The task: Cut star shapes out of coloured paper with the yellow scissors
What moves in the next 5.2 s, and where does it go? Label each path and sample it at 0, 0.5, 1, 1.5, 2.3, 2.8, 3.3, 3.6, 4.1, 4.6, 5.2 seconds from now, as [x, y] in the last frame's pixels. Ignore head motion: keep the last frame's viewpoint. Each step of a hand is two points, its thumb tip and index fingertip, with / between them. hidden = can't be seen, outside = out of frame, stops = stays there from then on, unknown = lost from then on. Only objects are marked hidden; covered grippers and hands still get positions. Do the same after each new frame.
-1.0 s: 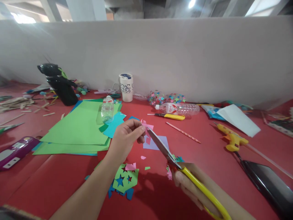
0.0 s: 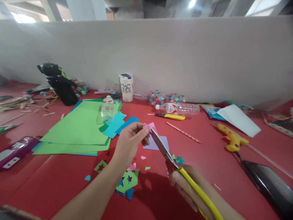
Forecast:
yellow-handled scissors: [179, 169] [179, 169] [180, 170] [180, 169] [187, 160] [183, 162] [180, 164] [178, 164] [187, 159] [193, 153] [179, 167]
pink paper with star cutouts: [151, 129] [150, 129] [152, 130] [151, 132] [151, 160] [140, 165] stops
small pink paper star: hidden hidden hidden hidden hidden hidden [167, 171] [167, 171] [173, 170] [174, 160] [150, 128]
left hand: [149, 127]/[148, 132] [149, 128]/[148, 132] [150, 130]/[149, 132] [151, 129]/[148, 133] [150, 153]/[149, 156] [145, 154]/[145, 156] [165, 175]/[166, 177] [166, 174]/[166, 175] [173, 174]/[171, 176] [175, 161]/[170, 164] [148, 129]/[147, 133]
right hand: [171, 171]/[174, 184] [169, 168]/[179, 182] [169, 168]/[179, 183] [165, 169]/[177, 180] [174, 160]/[183, 177] [169, 163]/[182, 176] unknown

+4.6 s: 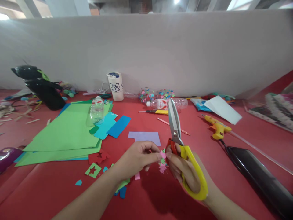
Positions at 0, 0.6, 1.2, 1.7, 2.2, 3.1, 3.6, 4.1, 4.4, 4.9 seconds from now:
yellow-handled scissors: [180, 145] [168, 160] [167, 162] [167, 162] [167, 162] [170, 161] stops
small pink paper star: [163, 155] [138, 125] stops
left hand: [163, 155]/[160, 158] [136, 127]/[135, 131] [136, 126]/[136, 129] [136, 126]/[136, 129] [136, 126]/[137, 130] [136, 126]/[137, 130] [136, 127]/[136, 131] [135, 126]/[137, 130] [134, 126]/[133, 130] [137, 126]/[136, 131]
right hand: [165, 150]/[169, 161] [158, 167]/[165, 174] [156, 169]/[165, 175] [160, 169]/[164, 176] [159, 169]/[164, 175] [159, 162]/[168, 174] [157, 162]/[171, 174] [158, 163]/[170, 174] [159, 163]/[166, 174] [162, 164]/[168, 176]

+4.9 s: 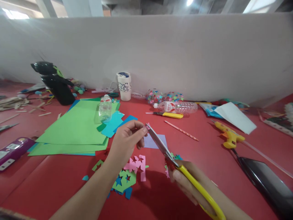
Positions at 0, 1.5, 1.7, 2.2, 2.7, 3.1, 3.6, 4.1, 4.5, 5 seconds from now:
yellow-handled scissors: [179, 167] [177, 171] [178, 171] [189, 150] [173, 158] [180, 147] [181, 149] [183, 150] [204, 140] [207, 139]
small pink paper star: [147, 126] [148, 128] [149, 129] [171, 156] hidden hidden hidden hidden hidden hidden
purple paper with drawn stars: [153, 141] [153, 141] [153, 141] [153, 141] [153, 141] [153, 140] [151, 135] [153, 131] [169, 141] [166, 128]
left hand: [147, 127]/[146, 132] [149, 129]/[147, 134] [148, 130]/[147, 135] [172, 157]/[168, 160] [146, 140]/[147, 142] [147, 143]/[143, 130] [147, 140]/[143, 131] [140, 135]/[143, 127] [157, 142]/[157, 139] [153, 135]/[149, 135]
right hand: [172, 169]/[176, 181] [164, 170]/[177, 182] [164, 171]/[177, 182] [170, 156]/[173, 163] [175, 164]/[179, 168] [176, 151]/[182, 157] [176, 151]/[181, 158] [175, 150]/[181, 158] [185, 139]/[195, 159] [191, 136]/[191, 150]

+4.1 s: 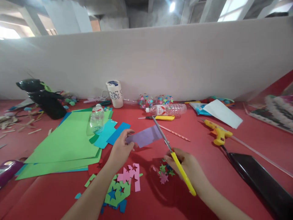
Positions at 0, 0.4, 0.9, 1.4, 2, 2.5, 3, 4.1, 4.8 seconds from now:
yellow-handled scissors: [173, 154] [191, 142] [193, 141] [172, 161] [168, 170] [167, 174] [168, 175] [170, 175] [171, 172]
purple paper with drawn stars: [145, 137] [159, 146] [155, 134] [135, 119] [112, 128] [112, 129] [111, 129] [110, 127] [111, 131]
left hand: [132, 143]/[135, 134] [147, 150]/[147, 146] [143, 143]/[140, 144] [135, 137]/[131, 136] [134, 137]/[135, 137] [134, 140]/[136, 140] [134, 139]/[136, 140] [134, 139]/[135, 140] [127, 140]/[128, 138]
right hand: [165, 155]/[172, 163] [174, 143]/[184, 162] [178, 140]/[180, 154] [161, 165]/[166, 170] [156, 175]/[165, 179] [158, 180]/[166, 188] [158, 176]/[169, 187] [156, 176]/[172, 184] [163, 175]/[172, 183]

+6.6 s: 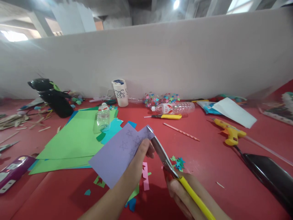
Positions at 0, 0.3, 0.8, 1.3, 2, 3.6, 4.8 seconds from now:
purple paper with drawn stars: [118, 153] [119, 134] [122, 116] [130, 114] [134, 114] [136, 115] [126, 118]
left hand: [148, 138]/[152, 156] [140, 134]/[143, 139] [134, 128]/[102, 111] [136, 132]/[132, 119] [136, 135]/[133, 119] [135, 136]/[134, 120] [140, 135]/[134, 118]
right hand: [171, 179]/[172, 194] [170, 176]/[174, 191] [166, 175]/[176, 190] [169, 180]/[179, 193] [168, 181]/[171, 196] unknown

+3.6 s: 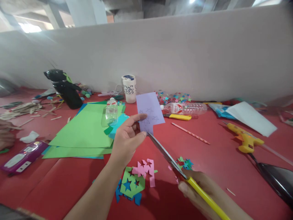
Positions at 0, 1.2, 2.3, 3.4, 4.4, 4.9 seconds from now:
purple paper with drawn stars: [149, 111] [139, 113] [139, 114] [166, 111] [168, 114] [168, 114]
left hand: [147, 132]/[146, 116] [153, 132]/[147, 114] [154, 132]/[148, 116] [150, 129]/[152, 118] [147, 134]/[153, 121] [148, 134]/[154, 121]

